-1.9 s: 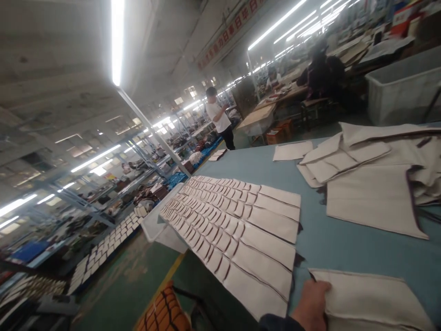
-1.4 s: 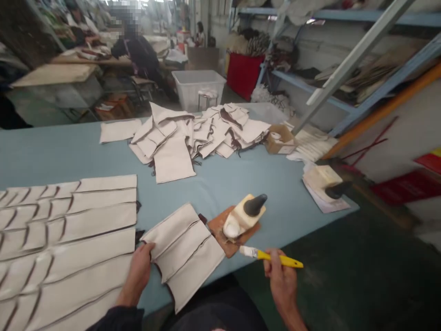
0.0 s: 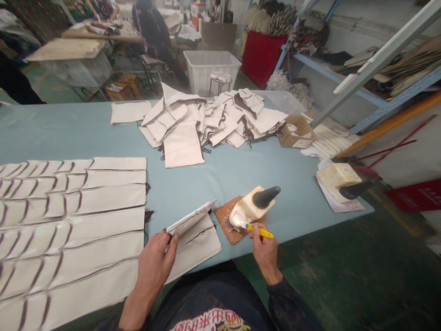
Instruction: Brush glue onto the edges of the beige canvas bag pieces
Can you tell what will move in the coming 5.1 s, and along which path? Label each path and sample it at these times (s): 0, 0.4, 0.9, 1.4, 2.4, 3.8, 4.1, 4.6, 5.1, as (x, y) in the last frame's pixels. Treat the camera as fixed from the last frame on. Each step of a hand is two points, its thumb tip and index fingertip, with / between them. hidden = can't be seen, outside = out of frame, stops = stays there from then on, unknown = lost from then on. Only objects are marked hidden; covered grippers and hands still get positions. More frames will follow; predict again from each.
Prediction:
yellow-handled glue brush: (258, 231) (257, 234) (251, 244) (258, 236) (261, 244) (244, 238) (243, 234) (231, 234) (228, 236)
left hand: (176, 236)/(173, 250) (177, 237)/(173, 252) (179, 237)/(177, 249) (179, 234)/(174, 248) (182, 234)/(186, 240) (191, 263)/(202, 267) (192, 263)/(203, 267) (191, 264)/(202, 269) (192, 264)/(201, 271)
right hand: (255, 225)/(251, 228) (252, 230)/(249, 229) (251, 250)/(243, 247) (256, 235)/(254, 234) (262, 240)/(263, 241) (235, 225)/(231, 241) (234, 224)/(230, 239) (224, 224)/(224, 242) (220, 222)/(224, 240)

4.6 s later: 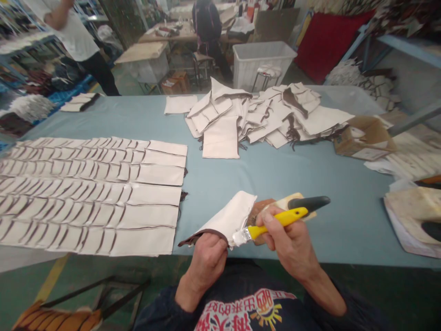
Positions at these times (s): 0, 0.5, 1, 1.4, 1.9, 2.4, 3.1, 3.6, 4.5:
beige canvas bag piece with brown lining: (224, 222) (223, 222) (225, 223) (224, 221) (223, 221) (224, 221) (224, 219) (242, 241) (246, 251)
yellow-handled glue brush: (270, 225) (265, 227) (274, 218) (261, 227) (268, 227) (272, 222) (275, 225) (258, 209) (276, 236)
left hand: (221, 242)/(230, 251) (221, 243)/(229, 252) (222, 241)/(228, 254) (220, 240)/(226, 253) (221, 239)/(227, 251) (221, 241)/(229, 250) (219, 231)/(226, 233) (229, 231)/(230, 219) (235, 241)/(235, 226)
right hand: (265, 214)/(261, 231) (261, 212)/(259, 230) (261, 207)/(260, 224) (260, 212)/(258, 230) (263, 213)/(260, 229) (264, 214)/(260, 228) (272, 212)/(265, 228) (258, 199)/(248, 214) (270, 229)/(260, 236)

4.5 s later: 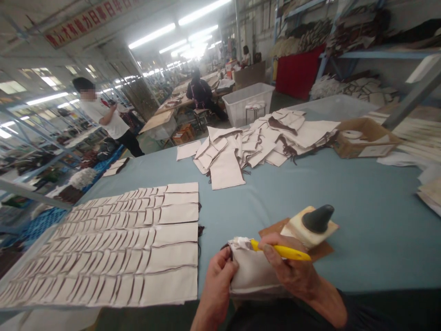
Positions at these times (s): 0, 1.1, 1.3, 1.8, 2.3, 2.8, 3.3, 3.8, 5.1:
beige canvas bag piece with brown lining: (256, 272) (243, 262) (237, 267) (239, 257) (238, 250) (250, 263) (254, 269) (252, 271) (242, 264)
yellow-handled glue brush: (270, 248) (246, 217) (252, 220) (268, 282) (268, 257) (258, 243) (262, 243) (272, 246) (246, 215)
left hand: (243, 262)/(244, 249) (236, 282)/(242, 285) (232, 275)/(238, 289) (237, 270)/(242, 285) (238, 262)/(249, 265) (237, 257)/(242, 249) (241, 260)/(244, 252) (237, 257)/(241, 250) (227, 267)/(236, 263)
right hand: (263, 242)/(259, 251) (242, 211)/(244, 216) (245, 217)/(247, 221) (258, 268)/(253, 278) (260, 245)/(258, 255) (252, 236)/(250, 249) (258, 238)/(254, 249) (266, 241)/(260, 248) (240, 212)/(241, 215)

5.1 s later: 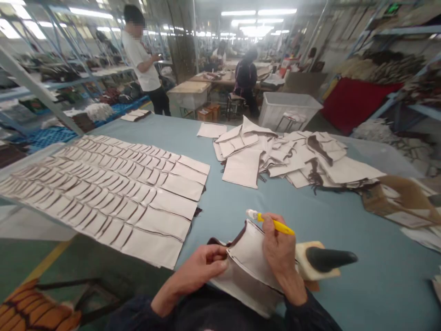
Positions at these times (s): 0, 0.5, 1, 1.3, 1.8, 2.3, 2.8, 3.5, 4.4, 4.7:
beige canvas bag piece with brown lining: (249, 267) (234, 257) (237, 248) (238, 246) (241, 244) (263, 282) (265, 282) (259, 275) (254, 259) (246, 251)
yellow-handled glue brush: (270, 222) (274, 263) (272, 288) (266, 289) (279, 268) (286, 251) (286, 250) (283, 255) (272, 223) (287, 248)
left hand: (233, 262)/(240, 261) (230, 262)/(232, 275) (233, 262)/(232, 275) (233, 259)/(231, 272) (235, 258)/(237, 271) (252, 259)/(255, 257) (252, 256)/(253, 255) (250, 254)/(252, 251) (240, 271)/(242, 276) (239, 267)/(237, 280)
right hand: (267, 216)/(260, 218) (266, 251)/(260, 256) (263, 279)/(255, 284) (263, 281)/(254, 287) (277, 253)/(268, 266) (285, 243)/(277, 255) (282, 243)/(275, 252) (277, 244)/(269, 253) (269, 218)/(262, 221) (282, 239)/(273, 242)

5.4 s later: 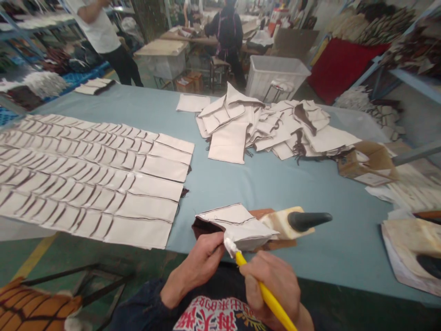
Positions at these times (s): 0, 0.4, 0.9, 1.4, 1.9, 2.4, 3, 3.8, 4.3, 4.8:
beige canvas bag piece with brown lining: (234, 227) (235, 226) (241, 247) (255, 262) (256, 265) (255, 265) (242, 244) (240, 237) (230, 216) (228, 218)
yellow-handled glue brush: (258, 282) (270, 277) (270, 233) (276, 233) (276, 228) (270, 228) (277, 256) (265, 270) (290, 253) (280, 262)
left hand: (228, 243)/(232, 255) (227, 241)/(234, 250) (232, 241)/(237, 233) (237, 240)/(242, 230) (238, 241)/(240, 230) (238, 239)/(240, 226) (229, 230)/(230, 220) (225, 239)/(234, 243) (223, 244)/(236, 249) (223, 245)/(236, 248)
right hand: (256, 266)/(247, 274) (258, 259)/(250, 268) (272, 225)/(262, 235) (273, 227)/(265, 237) (273, 222)/(265, 232) (266, 221)/(259, 230) (267, 249)/(261, 253) (259, 264)/(248, 271) (282, 242)/(274, 249) (271, 255)/(263, 264)

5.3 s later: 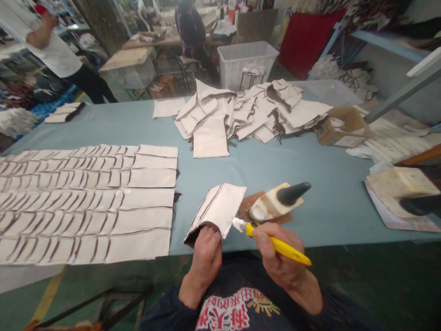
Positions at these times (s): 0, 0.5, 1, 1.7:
yellow-handled glue brush: (271, 242) (274, 239) (263, 225) (269, 230)
left hand: (217, 238)/(229, 240) (222, 244)/(233, 251) (226, 247)/(240, 246) (225, 235)/(232, 243)
right hand: (261, 233)/(255, 241) (268, 227)/(263, 241) (266, 209)/(261, 222) (257, 222)/(261, 227)

